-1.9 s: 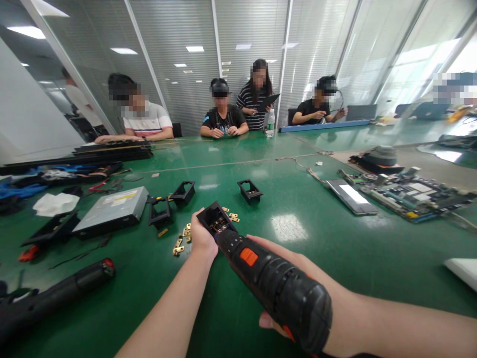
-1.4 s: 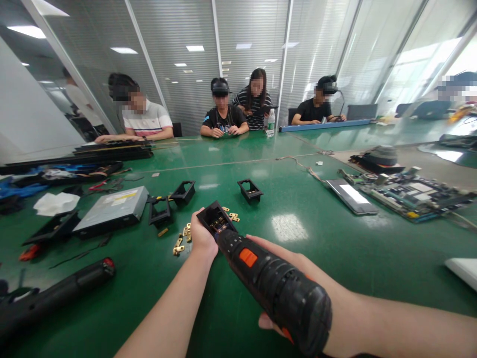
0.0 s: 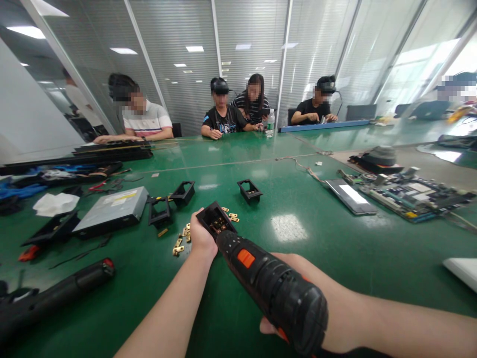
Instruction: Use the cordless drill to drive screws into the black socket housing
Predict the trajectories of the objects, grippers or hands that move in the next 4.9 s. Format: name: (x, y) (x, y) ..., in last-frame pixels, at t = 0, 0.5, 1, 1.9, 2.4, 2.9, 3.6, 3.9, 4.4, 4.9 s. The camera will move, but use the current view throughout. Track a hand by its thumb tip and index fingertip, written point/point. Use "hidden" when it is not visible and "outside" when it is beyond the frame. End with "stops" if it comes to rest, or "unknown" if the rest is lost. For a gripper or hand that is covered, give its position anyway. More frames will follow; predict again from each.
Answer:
right hand: (282, 338)/(266, 290) (280, 332)/(276, 298) (283, 336)/(267, 289) (282, 338)/(263, 284) (281, 340)/(262, 285) (278, 342)/(263, 292) (278, 346)/(254, 274) (275, 340)/(258, 283) (276, 346)/(261, 291) (277, 351)/(259, 291)

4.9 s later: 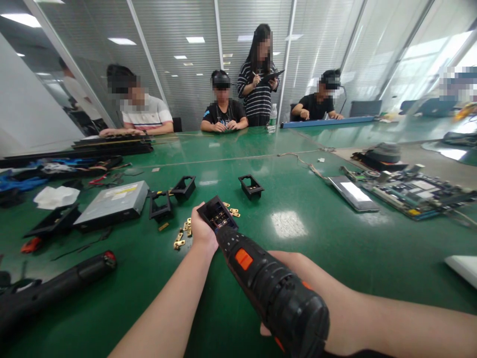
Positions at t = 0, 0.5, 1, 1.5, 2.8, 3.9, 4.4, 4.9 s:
right hand: (279, 343)/(260, 284) (278, 340)/(264, 287) (281, 334)/(264, 283) (277, 333)/(260, 274) (285, 346)/(272, 298) outside/(292, 309) outside/(299, 311) outside/(298, 307)

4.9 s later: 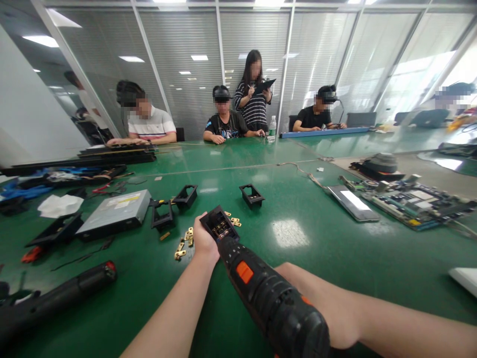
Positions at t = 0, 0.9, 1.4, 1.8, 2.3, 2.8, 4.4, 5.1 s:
black and orange cordless drill: (272, 303) (287, 265) (286, 271) (280, 281) (262, 314) (258, 319) (263, 311) (255, 316)
right hand: outside/(302, 321) (316, 339)/(275, 291) (307, 333)/(282, 295) (305, 344)/(276, 293) outside/(271, 345) outside/(266, 343) outside/(275, 352) outside/(270, 348)

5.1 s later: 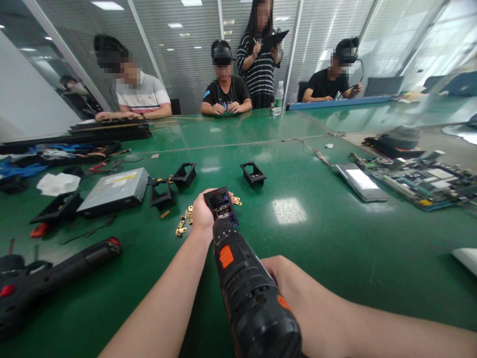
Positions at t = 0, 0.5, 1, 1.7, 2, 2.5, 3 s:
black and orange cordless drill: (252, 295) (246, 303) (241, 305) (245, 292) (248, 296) (260, 288) (257, 289)
right hand: (260, 346)/(266, 328) outside/(252, 339) outside/(256, 341) outside/(273, 328) outside/(273, 327) outside/(271, 321) outside/(277, 320)

